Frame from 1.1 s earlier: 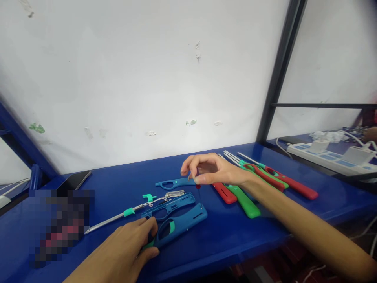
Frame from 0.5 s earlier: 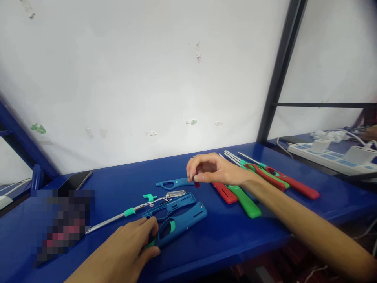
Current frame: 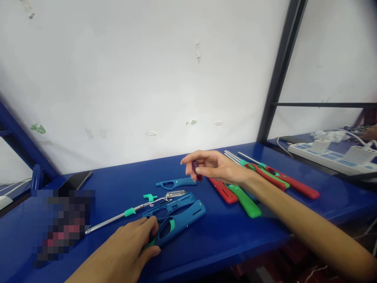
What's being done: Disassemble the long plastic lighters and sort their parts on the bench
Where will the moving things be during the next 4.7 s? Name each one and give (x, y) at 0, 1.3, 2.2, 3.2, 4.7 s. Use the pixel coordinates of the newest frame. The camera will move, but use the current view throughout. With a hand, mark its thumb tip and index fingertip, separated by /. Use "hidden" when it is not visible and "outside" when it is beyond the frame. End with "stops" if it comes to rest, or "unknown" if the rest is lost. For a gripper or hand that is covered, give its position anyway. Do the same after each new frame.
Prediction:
small red-handled screwdriver: (197, 171) (202, 194) (175, 183) (207, 182) (198, 203)
blue lighter / its upper casing half: (180, 221) (179, 220) (186, 223) (184, 199) (191, 219)
metal nozzle tube with green collar: hidden hidden (95, 248) (101, 235) (105, 266)
green plastic trigger: (172, 225) (171, 225) (179, 221) (189, 203) (185, 218)
left hand: (157, 248)/(151, 248) (155, 243)/(156, 240) (154, 241)/(165, 231) unknown
right hand: (197, 172)/(184, 165) (201, 200)/(204, 204) (158, 194)/(176, 196) (197, 212)/(210, 206) (201, 241)/(195, 217)

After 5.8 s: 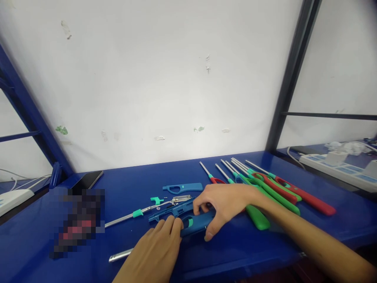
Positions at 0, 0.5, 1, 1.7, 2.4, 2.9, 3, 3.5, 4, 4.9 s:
small red-handled screwdriver: (205, 208) (205, 208) (203, 209) (202, 208) (204, 208) (202, 208) (202, 208) (207, 200) (204, 194) (202, 199)
blue lighter / its upper casing half: (197, 223) (197, 222) (196, 222) (192, 222) (192, 218) (192, 218) (191, 217) (186, 210) (180, 211) (179, 215)
metal nozzle tube with green collar: (121, 255) (118, 258) (112, 261) (111, 263) hidden hidden hidden hidden hidden hidden
green plastic trigger: (190, 222) (190, 220) (189, 221) (186, 231) (183, 239) (190, 234) stops
left hand: (181, 253)/(182, 230) (174, 234)/(178, 228) (178, 241)/(175, 227) (176, 248)/(178, 226) (160, 239)/(182, 221) (173, 240)/(187, 218) (173, 242)/(186, 216) (161, 219)/(177, 208) (148, 215)/(173, 201) (144, 221)/(166, 211)
right hand: (210, 248)/(201, 220) (210, 248)/(205, 219) (205, 245)/(204, 220) (200, 234)/(194, 221) (197, 225)/(197, 224) (197, 227)/(193, 220) (196, 226)/(193, 220) (191, 213)/(196, 219) (189, 215)/(188, 205) (186, 214)/(188, 202)

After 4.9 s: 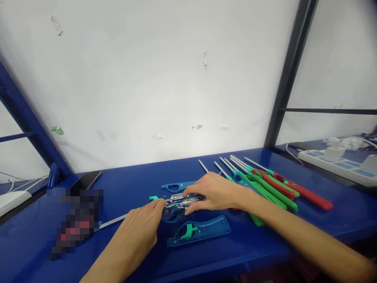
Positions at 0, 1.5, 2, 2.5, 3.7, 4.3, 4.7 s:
blue lighter / its upper casing half: (176, 214) (186, 215) stops
metal nozzle tube with green collar: hidden (106, 256) (109, 253) (113, 251) stops
green plastic trigger: (188, 231) (188, 231) (188, 231) (188, 231) (188, 231) (190, 231) (188, 220)
clear gas reservoir: (191, 201) (185, 193) (179, 200) (180, 197) (182, 201) (196, 185) (196, 191)
left hand: (143, 220)/(165, 209) (171, 208)/(175, 199) (164, 204)/(173, 209) (151, 196)/(153, 202) (172, 203)/(179, 202) (180, 232)/(184, 239) (176, 218)/(179, 226)
right hand: (185, 212)/(186, 200) (184, 198)/(184, 191) (180, 205)/(179, 198) (181, 204)/(180, 196) (181, 207)/(180, 198) (193, 187)/(194, 185) (190, 183)/(192, 183)

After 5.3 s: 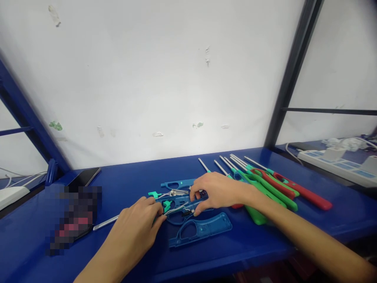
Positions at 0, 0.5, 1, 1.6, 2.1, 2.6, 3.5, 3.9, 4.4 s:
small red-handled screwdriver: (199, 195) (198, 196) (199, 198) (211, 170) hidden hidden hidden hidden hidden
blue lighter / its upper casing half: (186, 213) (188, 212) (187, 210) (185, 182) (197, 178) (178, 171) stops
blue lighter casing half: (180, 200) (180, 200) (180, 200) (180, 200) (180, 200) (182, 202) (176, 193) (177, 193) (176, 189)
blue lighter casing half: (179, 184) (179, 184) (179, 184) (179, 184) (179, 184) (177, 182) (174, 177) stops
metal nozzle tube with green collar: (109, 222) (109, 222) hidden hidden hidden (116, 218) (142, 192) (136, 190) (149, 159)
metal nozzle tube with green collar: (172, 211) (173, 207) (137, 208) (151, 196) (150, 199) (149, 200) (140, 198) (135, 193) (148, 161)
left hand: (159, 213)/(160, 219) (166, 207)/(168, 215) (148, 191)/(148, 196) (148, 193)/(149, 200) (152, 197)/(154, 191) (164, 206)/(160, 187) (135, 201)/(137, 197) (132, 198)/(132, 199) (152, 172)/(147, 167)
right hand: (194, 218)/(194, 205) (195, 218)/(196, 206) (196, 216)/(197, 207) (198, 175)/(196, 177) (198, 171)/(200, 174) (186, 195)/(187, 180) (184, 197)/(184, 178) (185, 198)/(186, 185) (185, 194)/(187, 185)

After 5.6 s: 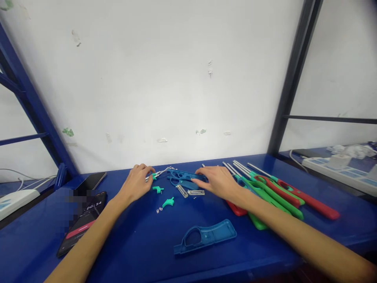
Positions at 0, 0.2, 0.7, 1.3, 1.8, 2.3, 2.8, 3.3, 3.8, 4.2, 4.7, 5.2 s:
small red-handled screwdriver: hidden hidden hidden hidden hidden hidden hidden hidden (217, 182) (217, 179) (215, 175) (211, 170)
blue lighter lower casing half: (207, 236) (207, 236) (207, 236) (207, 236) (207, 236) (199, 220) (193, 167) stops
blue lighter casing half: (187, 182) (188, 183) (187, 179) (187, 176) (187, 176) (182, 175) stops
metal nozzle tube with green collar: (154, 178) (152, 179) (146, 181) (146, 181) (153, 177) (152, 178) stops
green plastic trigger: (168, 202) (168, 202) (168, 202) (168, 202) (168, 202) (168, 202) (168, 202) (168, 202) (168, 202) (168, 202) (160, 192) (140, 204)
green plastic trigger: (158, 189) (158, 189) (158, 189) (158, 189) (158, 189) (158, 189) (158, 189) (152, 195) (145, 202) (139, 209) (140, 203) (141, 198)
clear gas reservoir: (196, 192) (196, 192) (196, 192) (196, 192) (196, 192) (196, 192) (196, 192) (188, 191) (176, 197) (179, 194) (178, 197) (173, 190)
clear gas reservoir: (182, 191) (182, 191) (184, 193) (177, 192) (171, 190) stops
left hand: (157, 176)/(154, 172) (162, 180)/(160, 176) (184, 199)/(188, 192) (176, 190)/(176, 186) (157, 179)/(154, 173) (155, 180)/(152, 173) (161, 180)/(159, 174) (166, 191)/(163, 187) (159, 194)/(155, 191) (163, 193)/(157, 193) (164, 195)/(157, 197) (143, 197)/(135, 197)
right hand: (193, 180)/(195, 175) (196, 178)/(199, 175) (191, 186)/(195, 177) (197, 175)/(198, 169) (198, 180)/(200, 175) (205, 227)/(209, 214) (196, 170)/(198, 167) (192, 197)/(195, 193) (180, 200)/(185, 198) (187, 198)/(189, 192) (186, 196)/(184, 196) (180, 188)/(181, 186)

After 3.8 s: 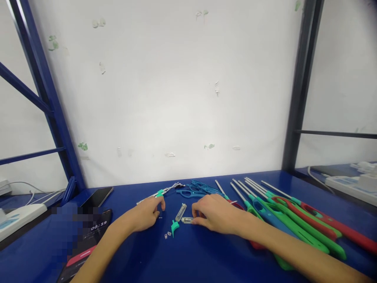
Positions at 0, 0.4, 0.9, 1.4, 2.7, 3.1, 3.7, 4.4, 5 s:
small red-handled screwdriver: (232, 203) (231, 199) (229, 195) (223, 189) hidden hidden (218, 213) (252, 212) (289, 211)
green plastic trigger: (174, 227) (174, 227) (174, 217) (150, 227) stops
green plastic trigger: (153, 224) (147, 231) (148, 224) (148, 218) stops
clear gas reservoir: (188, 220) (192, 217) (189, 220) (183, 211) stops
tiny silver screw: hidden hidden hidden hidden outside (220, 259) (176, 231) (170, 224) (170, 224)
left hand: (167, 214)/(163, 210) (172, 213)/(165, 213) (173, 216)/(166, 218) (151, 217)/(143, 217) unknown
right hand: (191, 223)/(196, 221) (199, 221)/(200, 213) (197, 219)/(195, 218) (190, 209)/(191, 206) outside (257, 267)/outside (178, 227)/(180, 228) (206, 190)/(212, 197) (234, 208)/(246, 211)

